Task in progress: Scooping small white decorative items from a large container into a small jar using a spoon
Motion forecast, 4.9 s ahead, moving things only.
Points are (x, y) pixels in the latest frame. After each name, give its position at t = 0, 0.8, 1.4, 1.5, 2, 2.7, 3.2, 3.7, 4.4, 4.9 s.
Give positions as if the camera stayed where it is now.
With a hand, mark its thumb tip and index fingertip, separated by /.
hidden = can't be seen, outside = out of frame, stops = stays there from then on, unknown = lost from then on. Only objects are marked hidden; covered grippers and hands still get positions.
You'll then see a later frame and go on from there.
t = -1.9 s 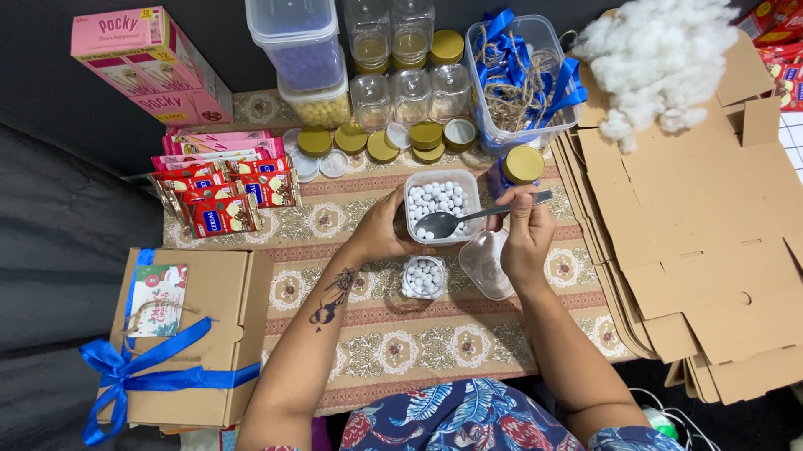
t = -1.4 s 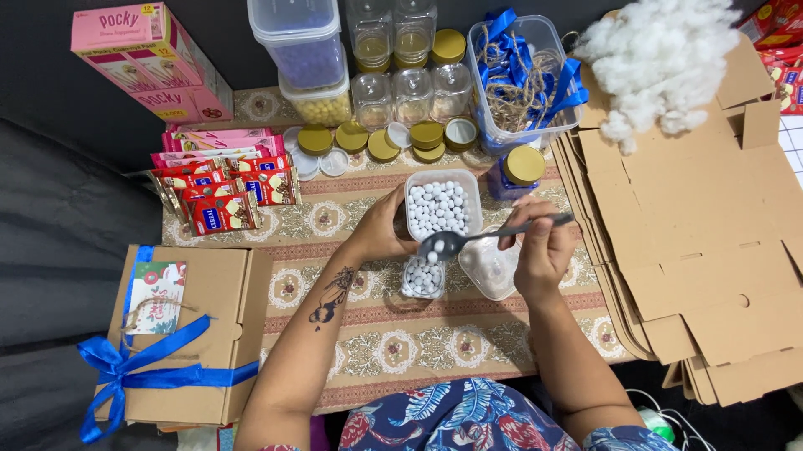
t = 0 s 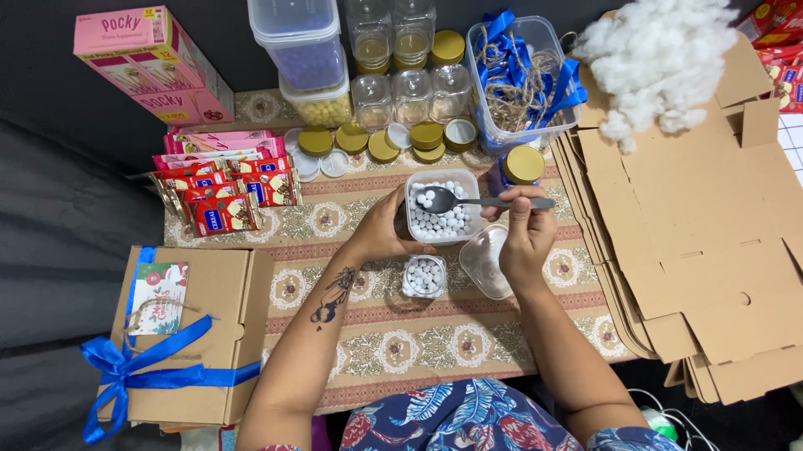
black plastic spoon: (474, 202) (488, 212) (473, 217) (472, 217) (487, 200) (494, 207) (488, 240) (493, 211) (480, 214) (491, 218)
right hand: (524, 198)/(503, 198) (520, 243)/(498, 224) (485, 204)/(475, 217) (488, 203)/(476, 218) (520, 198)/(501, 203) (556, 194)/(524, 201) (550, 233)/(512, 239) (537, 223)/(509, 214) (531, 190)/(501, 202) (558, 199)/(525, 208)

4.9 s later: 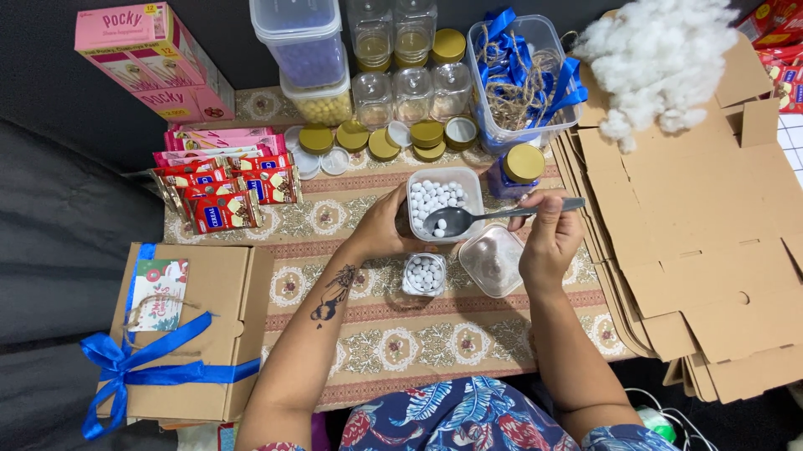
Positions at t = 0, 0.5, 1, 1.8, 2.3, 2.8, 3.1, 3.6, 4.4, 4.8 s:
black plastic spoon: (492, 215) (492, 213) (477, 213) (491, 228) (482, 243) (479, 209) (475, 207) (490, 225) (478, 206) (474, 208)
right hand: (559, 196)/(525, 205) (541, 229)/(508, 221) (519, 197)/(495, 207) (560, 213)/(523, 222) (536, 257)/(500, 248) (507, 200)/(494, 208) (518, 193)/(497, 202) (551, 212)/(522, 222) (500, 209)/(492, 208) (498, 207)/(489, 207)

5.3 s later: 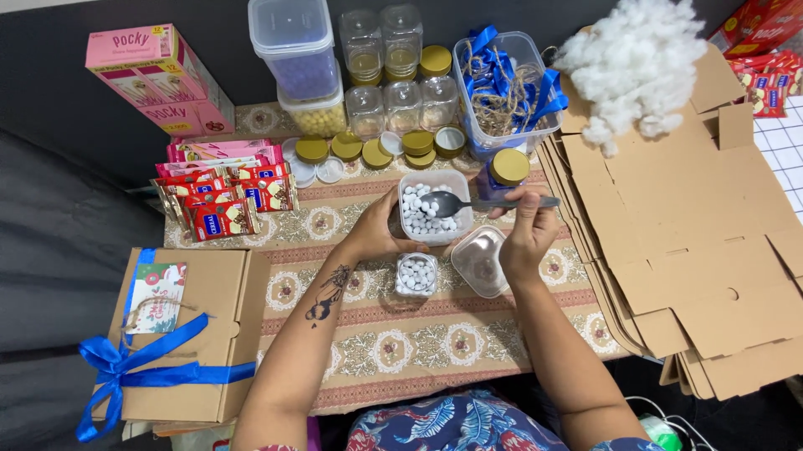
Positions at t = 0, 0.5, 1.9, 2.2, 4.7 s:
black plastic spoon: (482, 204) (470, 234) (463, 201) (466, 200) (469, 205)
left hand: (422, 255)/(410, 186) (418, 251)/(410, 187) (422, 254)/(411, 187) (415, 255)/(407, 187) (356, 428)/(361, 424)
right hand: (535, 194)/(507, 201) (525, 223)/(493, 230) (488, 198)/(477, 200) (499, 190)/(482, 197) (494, 201)/(483, 203)

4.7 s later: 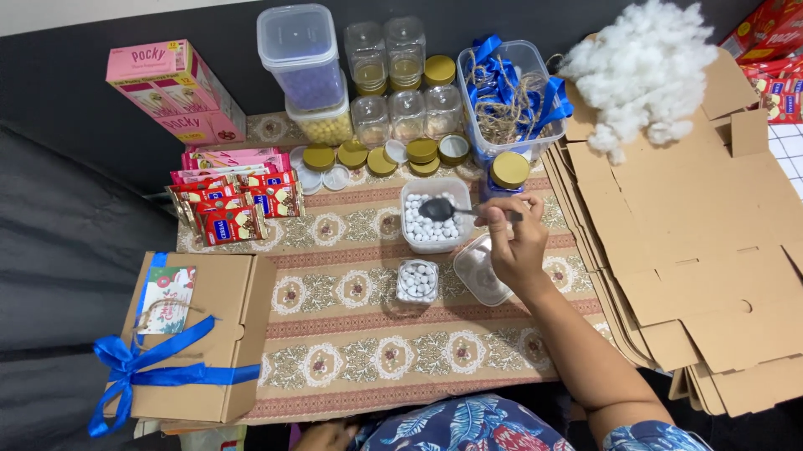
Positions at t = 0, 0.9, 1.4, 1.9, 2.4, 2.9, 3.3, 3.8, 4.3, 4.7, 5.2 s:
black plastic spoon: (468, 213) (478, 212) (467, 244) (461, 216) (461, 221) (466, 220) (469, 236) (480, 204) (462, 210) (457, 211) (466, 211)
left hand: (357, 434)/(363, 430) (422, 319)/(412, 260) (431, 311)/(414, 262) (426, 315)/(415, 264) (425, 313)/(413, 264) (426, 310)/(413, 260) (425, 305)/(410, 255) stops
right hand: (492, 209)/(482, 212) (524, 196)/(502, 205) (514, 245)/(488, 247) (486, 219)/(476, 218) (498, 205)/(479, 214) (512, 202)/(489, 211) (518, 224)/(494, 229) (491, 206)/(494, 204) (477, 217)/(477, 211) (478, 212)/(475, 208) (509, 204)/(491, 206)

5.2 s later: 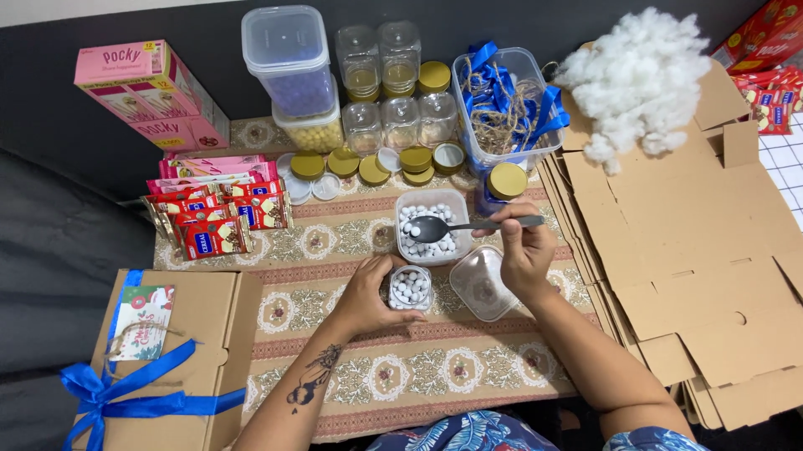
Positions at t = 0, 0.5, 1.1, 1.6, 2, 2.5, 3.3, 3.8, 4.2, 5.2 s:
black plastic spoon: (465, 227) (467, 259) (465, 237) (459, 235) (465, 225) (473, 232) (475, 227) (467, 230) (465, 231) (481, 231)
small clear jar of white balls: (410, 288) (410, 287) (409, 289) (409, 287) (409, 287) (410, 287) (412, 299) (414, 305) (414, 305) (416, 299)
left hand: (421, 321)/(404, 269) (421, 320)/(404, 267) (422, 320)/(403, 267) (422, 320)/(403, 269) (422, 319)/(403, 266) (422, 319)/(403, 266) (426, 336)/(403, 283) (427, 351)/(410, 287) (424, 345)/(414, 284) (426, 334)/(411, 281)
right hand: (511, 221)/(492, 222) (508, 266)/(492, 262) (501, 230)/(483, 233) (491, 221)/(475, 227) (510, 200)/(491, 211) (527, 214)/(507, 220) (498, 239)/(486, 232) (505, 212)/(488, 223) (509, 204)/(490, 218) (538, 231)/(510, 231)

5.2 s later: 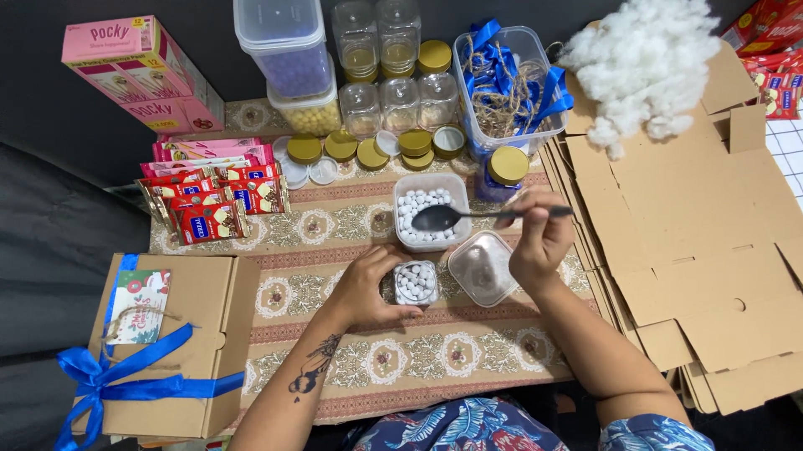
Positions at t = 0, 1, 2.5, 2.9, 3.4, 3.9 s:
black plastic spoon: (482, 214) (471, 212) (462, 218) (462, 218) (476, 223) (461, 214)
right hand: (540, 214)/(511, 215) (522, 190)/(503, 200) (489, 216)/(478, 217) (503, 196)/(484, 207) (540, 198)/(512, 207) (474, 227)/(471, 223)

